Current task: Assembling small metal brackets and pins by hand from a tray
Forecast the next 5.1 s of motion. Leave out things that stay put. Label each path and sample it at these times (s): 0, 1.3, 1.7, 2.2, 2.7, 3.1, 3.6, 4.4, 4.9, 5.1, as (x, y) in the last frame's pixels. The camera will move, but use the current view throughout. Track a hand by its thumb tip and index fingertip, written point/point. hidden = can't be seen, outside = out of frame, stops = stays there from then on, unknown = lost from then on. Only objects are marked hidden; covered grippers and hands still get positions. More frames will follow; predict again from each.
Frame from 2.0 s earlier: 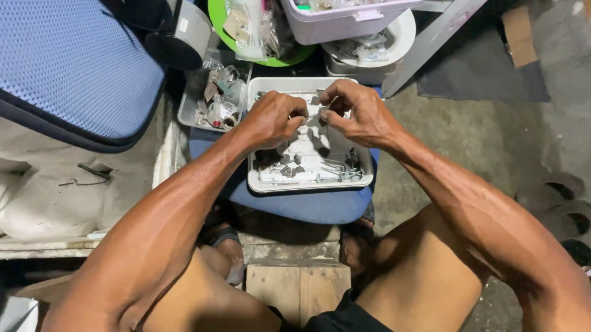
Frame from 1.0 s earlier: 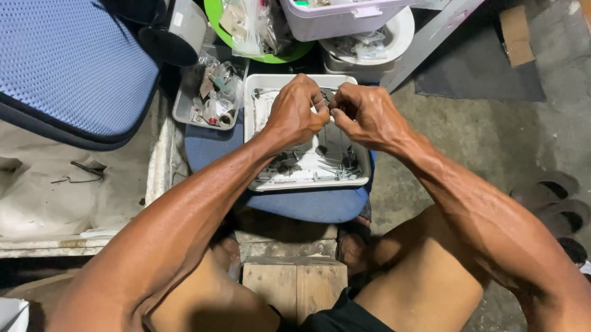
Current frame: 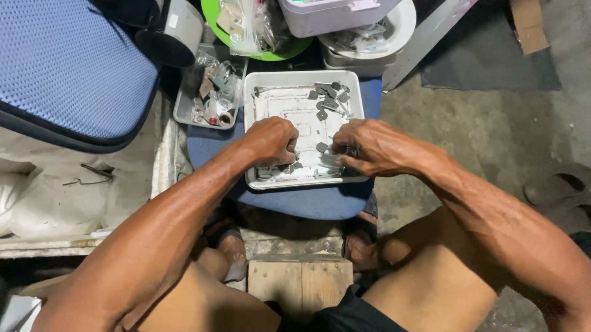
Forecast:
silver roofing nail: hidden (325, 113) (329, 110) (330, 109) (332, 108) (337, 114) (329, 118) hidden hidden hidden
left hand: (287, 158)/(286, 158) (315, 117)/(316, 117) (326, 119)/(326, 110) (320, 124)/(319, 114) (314, 111)/(313, 101) (314, 150)/(313, 143) (322, 115)/(323, 118) (299, 125)/(301, 125) (338, 104)/(337, 105) (339, 105)/(338, 107)
right hand: (339, 160)/(340, 158) (332, 115)/(331, 112) (336, 111)/(335, 112) (340, 114)/(339, 117) (348, 113)/(347, 120) (347, 120)/(348, 128) (334, 121)/(330, 106) (354, 164)/(358, 166) (350, 108)/(349, 98) (349, 109)/(348, 101)

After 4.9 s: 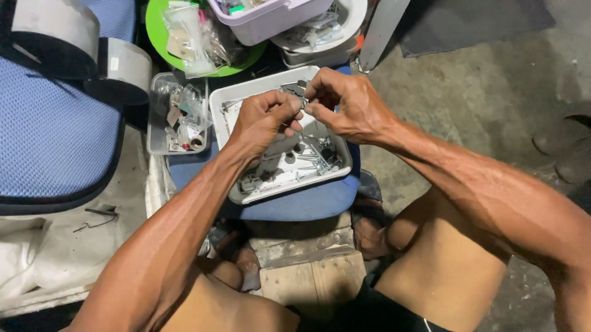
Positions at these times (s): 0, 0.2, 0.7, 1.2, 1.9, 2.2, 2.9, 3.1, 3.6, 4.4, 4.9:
silver roofing nail: hidden hidden hidden hidden hidden hidden hidden hidden hidden (302, 113) (290, 104)
left hand: (300, 105)/(301, 104) (300, 105)/(301, 107) (300, 97)/(299, 94) (300, 102)/(294, 103) (225, 116)/(230, 122) (237, 153)/(238, 146) (225, 105)/(232, 97) (231, 106)/(234, 101) (258, 109)/(260, 103) (298, 111)/(298, 109) (283, 101)/(284, 110)
right hand: (311, 106)/(307, 97) (309, 108)/(306, 100) (301, 102)/(299, 95) (312, 101)/(307, 98) (315, 93)/(316, 91) (323, 144)/(323, 141) (334, 162)/(334, 159) (318, 150)/(314, 144) (308, 121)/(307, 108) (309, 110)/(303, 101) (301, 97)/(299, 90)

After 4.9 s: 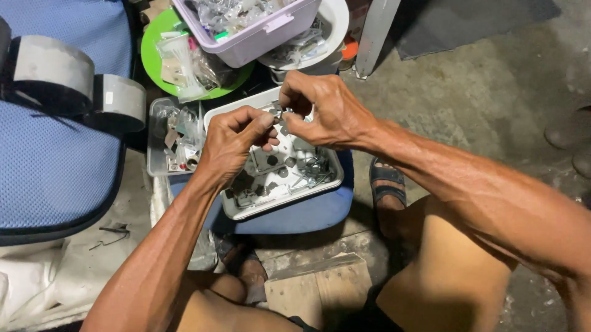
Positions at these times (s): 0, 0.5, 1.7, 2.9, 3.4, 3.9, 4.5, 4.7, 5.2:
silver roofing nail: (279, 118) (288, 116) (301, 108) hidden hidden hidden hidden hidden hidden
silver roofing nail: hidden hidden hidden (299, 155) (282, 155) (272, 148) (272, 142) (268, 126) (246, 125)
dark grey washer: hidden hidden hidden hidden (261, 141) (263, 142) (260, 139) (267, 128) (249, 127)
left hand: (272, 116)/(275, 124) (285, 112)/(283, 112) (257, 176)/(259, 175) (264, 170)/(264, 171) (252, 150)/(259, 140) (256, 149)/(261, 141) (253, 144)/(259, 137) (263, 130)/(267, 125) (247, 152)/(249, 158)
right hand: (289, 111)/(286, 105) (291, 112)/(289, 113) (308, 113)/(303, 109) (307, 158)/(306, 159) (287, 159)/(281, 158) (280, 151)/(273, 152) (278, 149)/(274, 143) (270, 132)/(266, 124) (281, 139)/(275, 137)

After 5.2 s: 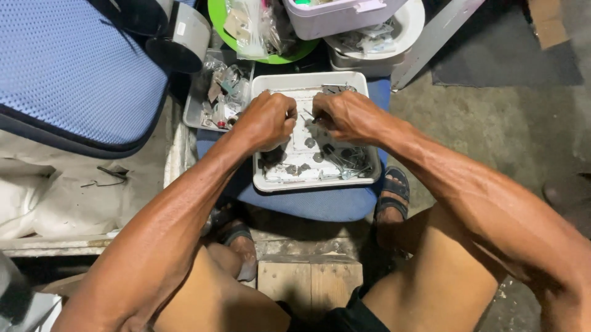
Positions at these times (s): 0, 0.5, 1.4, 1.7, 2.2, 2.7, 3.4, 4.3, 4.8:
silver roofing nail: (296, 101) (274, 96) (274, 96) (274, 96) (274, 96) (274, 96) (274, 96) (274, 96) hidden
dark grey washer: (301, 104) (282, 100) stops
silver roofing nail: hidden hidden hidden hidden hidden hidden hidden (356, 139) (339, 114)
left hand: (288, 127)/(288, 134) (269, 153)/(269, 148) (259, 124)/(263, 123) (257, 141)/(263, 143) (269, 137)/(271, 144) (263, 145)/(269, 149) (272, 147)/(273, 151) (329, 113)/(327, 117) (315, 113)/(317, 104)
right hand: (326, 124)/(320, 121) (333, 88)/(326, 88) (316, 148)/(312, 146) (312, 140)/(308, 143) (315, 148)/(312, 147) (316, 149)/(315, 154) (350, 169)/(348, 172) (361, 141)/(362, 143) (353, 120)/(342, 118)

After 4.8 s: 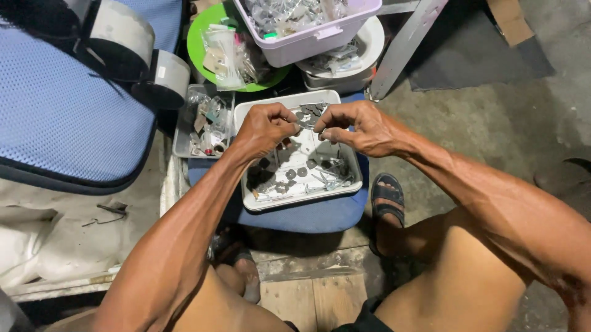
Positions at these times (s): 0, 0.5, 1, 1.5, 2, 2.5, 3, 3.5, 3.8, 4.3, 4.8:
silver roofing nail: (312, 129) (307, 129) (297, 115) (307, 124) (302, 118) (252, 126) stops
dark grey washer: (299, 124) (295, 124) (296, 114) (290, 115) (299, 118) (256, 132) stops
silver roofing nail: hidden hidden hidden hidden hidden hidden hidden (339, 148) (340, 128) (294, 134) (247, 140)
left hand: (293, 131)/(295, 123) (289, 127)/(293, 121) (292, 120)/(292, 113) (286, 116)/(286, 110) (297, 120)/(301, 114) (234, 103)/(237, 94) (292, 155)/(295, 153) (320, 127)/(320, 129) (330, 142)/(333, 144) (272, 128)/(268, 122) (320, 134)/(325, 144)
right hand: (325, 133)/(316, 133) (314, 129)/(306, 130) (305, 117)/(298, 113) (312, 121)/(304, 117) (308, 119)/(302, 116) (278, 113)/(276, 108) (348, 156)/(337, 157) (339, 145)/(338, 143) (343, 124)/(338, 121) (351, 169)/(350, 171) (328, 130)/(327, 129)

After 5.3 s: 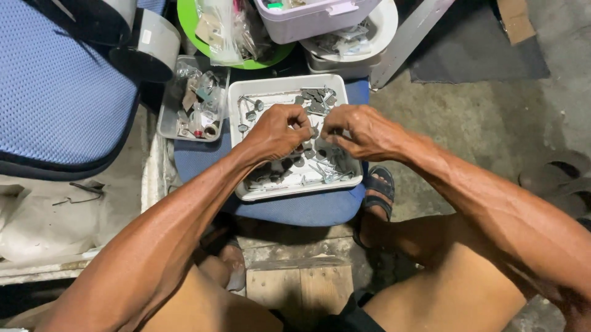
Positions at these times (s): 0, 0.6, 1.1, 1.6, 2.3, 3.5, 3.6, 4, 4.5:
silver roofing nail: (322, 135) (332, 144) (323, 133) (318, 125) hidden hidden hidden hidden hidden
silver roofing nail: hidden hidden hidden hidden hidden (325, 134) (324, 133) (315, 111) hidden
dark grey washer: hidden hidden hidden hidden hidden (310, 127) (311, 125) (312, 114) hidden
left hand: (308, 132)/(306, 133) (297, 133)/(303, 123) (305, 131)/(307, 124) (313, 126)/(320, 120) (299, 159)/(300, 151) (308, 129)/(309, 123) (309, 128)/(309, 122) (309, 117)/(309, 110) (261, 111)/(264, 112)
right hand: (330, 140)/(328, 139) (335, 150)/(338, 147) (332, 137)/(332, 137) (324, 121)/(325, 116) (345, 154)/(344, 150) (335, 138)/(341, 141) (333, 138)/(340, 142) (321, 121)/(317, 106) (325, 146)/(322, 142)

